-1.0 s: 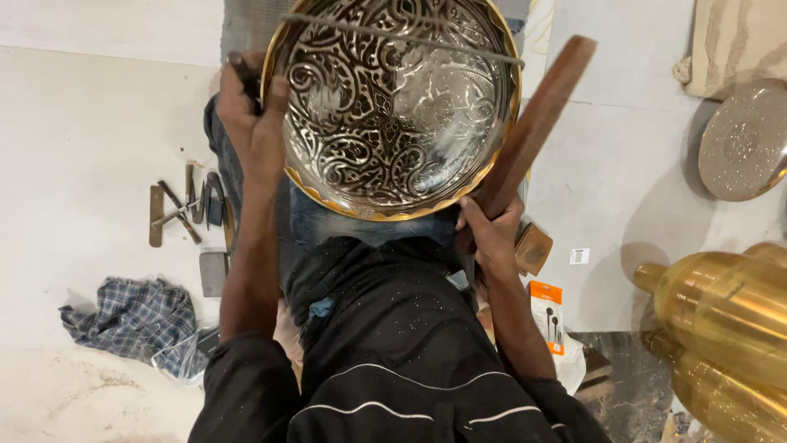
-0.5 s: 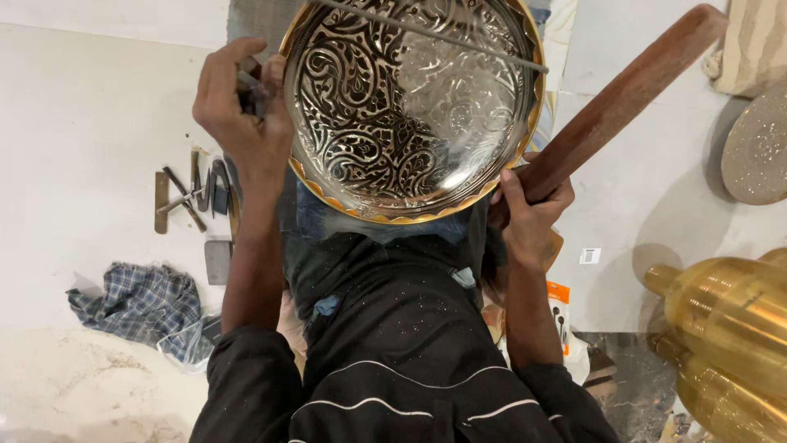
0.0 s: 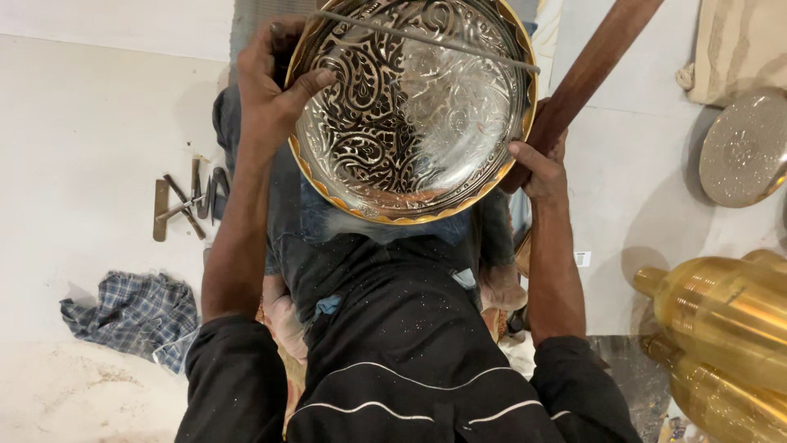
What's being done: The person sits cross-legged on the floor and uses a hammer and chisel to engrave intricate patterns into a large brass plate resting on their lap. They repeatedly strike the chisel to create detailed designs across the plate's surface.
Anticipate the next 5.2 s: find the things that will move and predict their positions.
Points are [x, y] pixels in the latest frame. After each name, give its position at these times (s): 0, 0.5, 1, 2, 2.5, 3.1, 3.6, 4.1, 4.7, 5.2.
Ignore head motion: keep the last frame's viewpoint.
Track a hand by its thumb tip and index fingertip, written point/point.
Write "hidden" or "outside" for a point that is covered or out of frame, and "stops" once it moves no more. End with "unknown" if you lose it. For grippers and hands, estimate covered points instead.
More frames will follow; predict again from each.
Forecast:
large engraved brass plate: [411, 98] [405, 88] [410, 81] [403, 88] stops
wooden mallet stick: [588, 74] [610, 73] [618, 85] [537, 201] [521, 198] [566, 204] [532, 210] [534, 204] [532, 194] [601, 177]
small metal chisel: [282, 59] [266, 69] [267, 126] [470, 173] [471, 177] [469, 179] [460, 179] [462, 176] stops
left hand: [336, 74]/[310, 28] [321, 74]/[297, 30] [291, 75]/[276, 83] [453, 189]/[481, 164] [439, 182]/[473, 168] [434, 182]/[468, 166] [430, 176]/[465, 166] stops
right hand: [513, 145]/[541, 103] [515, 131]/[538, 107] [521, 137]/[546, 123] [497, 237]/[510, 235] [519, 238]/[539, 235] [557, 238]/[577, 241] [556, 233]/[560, 230] [565, 234]/[576, 233] [553, 222]/[563, 221] [554, 215]/[569, 215]

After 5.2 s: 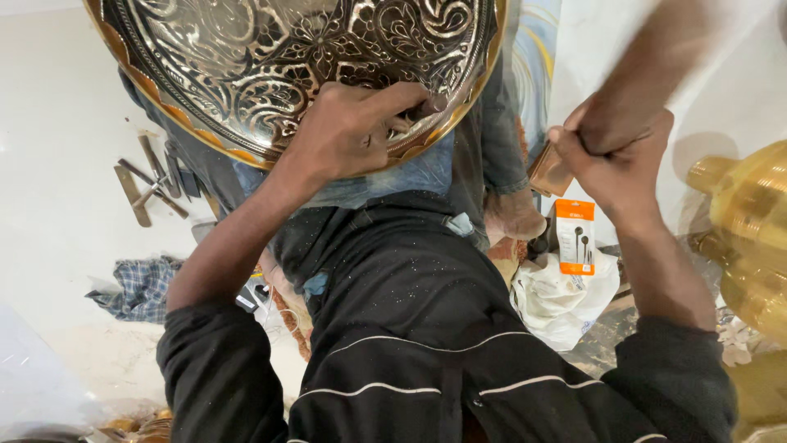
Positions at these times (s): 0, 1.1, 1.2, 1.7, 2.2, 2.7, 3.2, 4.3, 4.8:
wooden mallet stick: [639, 74] [544, 102] [525, 109] [555, 93] [551, 91] [526, 93] [534, 90] [525, 89] [540, 85]
small metal chisel: [421, 110] [416, 108] [400, 113] [414, 105] [414, 103] [403, 105] [412, 103] [392, 104] [403, 99]
left hand: [382, 115]/[424, 93] [382, 119]/[413, 88] [382, 121]/[415, 87] [379, 119]/[412, 85] [378, 117]/[412, 83] [381, 120]/[407, 88] [380, 120]/[410, 84] [371, 118]/[401, 81] [365, 114]/[401, 78]
right hand: [567, 141]/[589, 138] [570, 145]/[581, 120] [569, 137]/[581, 118] [567, 134]/[576, 114] [560, 132]/[575, 124] [565, 131]/[579, 108] [568, 131]/[581, 105] [573, 125]/[588, 104] [568, 130]/[577, 106]

